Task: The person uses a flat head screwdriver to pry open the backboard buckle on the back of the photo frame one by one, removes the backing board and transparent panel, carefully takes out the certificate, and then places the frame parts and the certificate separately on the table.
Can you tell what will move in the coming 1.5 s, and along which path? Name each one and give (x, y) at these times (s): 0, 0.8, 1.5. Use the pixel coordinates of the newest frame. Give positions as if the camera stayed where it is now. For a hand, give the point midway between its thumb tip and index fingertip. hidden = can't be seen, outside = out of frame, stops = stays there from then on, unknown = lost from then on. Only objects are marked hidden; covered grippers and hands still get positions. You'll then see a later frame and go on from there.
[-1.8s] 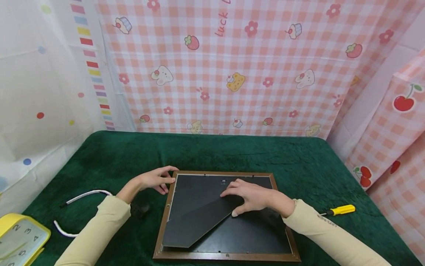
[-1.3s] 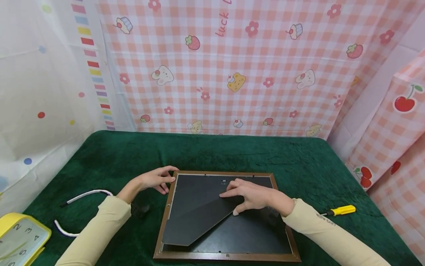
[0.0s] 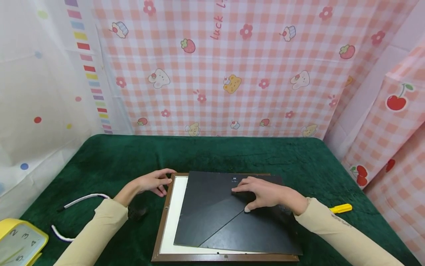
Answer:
right hand: (236, 196) (276, 176) (275, 177)

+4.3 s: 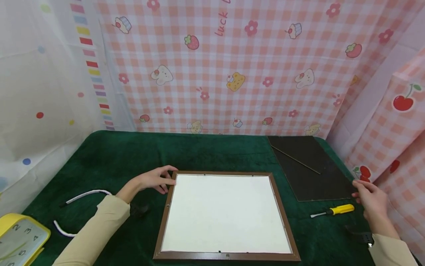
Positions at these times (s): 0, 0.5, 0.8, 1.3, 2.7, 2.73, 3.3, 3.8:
pink-bordered certificate: (225, 212) (225, 212) (225, 212) (225, 212) (225, 204) (225, 204) (234, 217) hidden
right hand: (339, 176) (262, 181) (227, 203) (189, 229) (175, 240) (175, 239) (199, 195) unknown

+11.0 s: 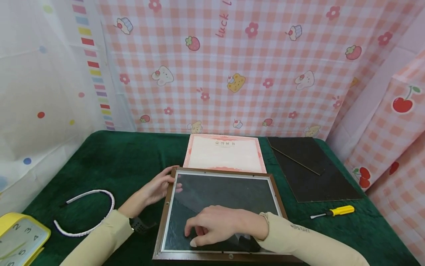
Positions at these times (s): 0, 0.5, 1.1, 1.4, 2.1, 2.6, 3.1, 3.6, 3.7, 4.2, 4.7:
transparent panel: (224, 205) (225, 209) (226, 207) (233, 211) (278, 187) (311, 185) (310, 190) (307, 168) (300, 167) (264, 160) (229, 155)
left hand: (178, 171) (178, 172) (178, 173) (176, 173) (176, 173) (177, 175) (176, 176) (174, 185) (174, 188) (171, 212) (170, 220)
right hand: (188, 234) (169, 220) (173, 212) (186, 194) (267, 148) (331, 130) (369, 130) (356, 145) (347, 151) (309, 157) (270, 148)

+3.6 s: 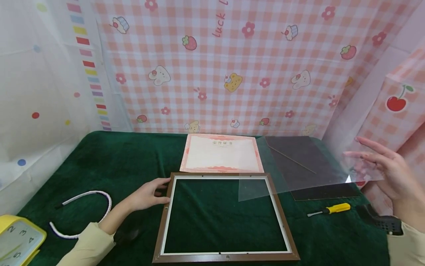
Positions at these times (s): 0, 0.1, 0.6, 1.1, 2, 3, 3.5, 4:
transparent panel: (303, 167) (297, 166) (261, 159) (226, 155) (165, 153) (145, 152) (141, 152) hidden
left hand: (172, 185) (171, 188) (169, 212) (168, 220) stops
right hand: (351, 143) (343, 149) (306, 156) (268, 148) (204, 139) (184, 151) (176, 157) unknown

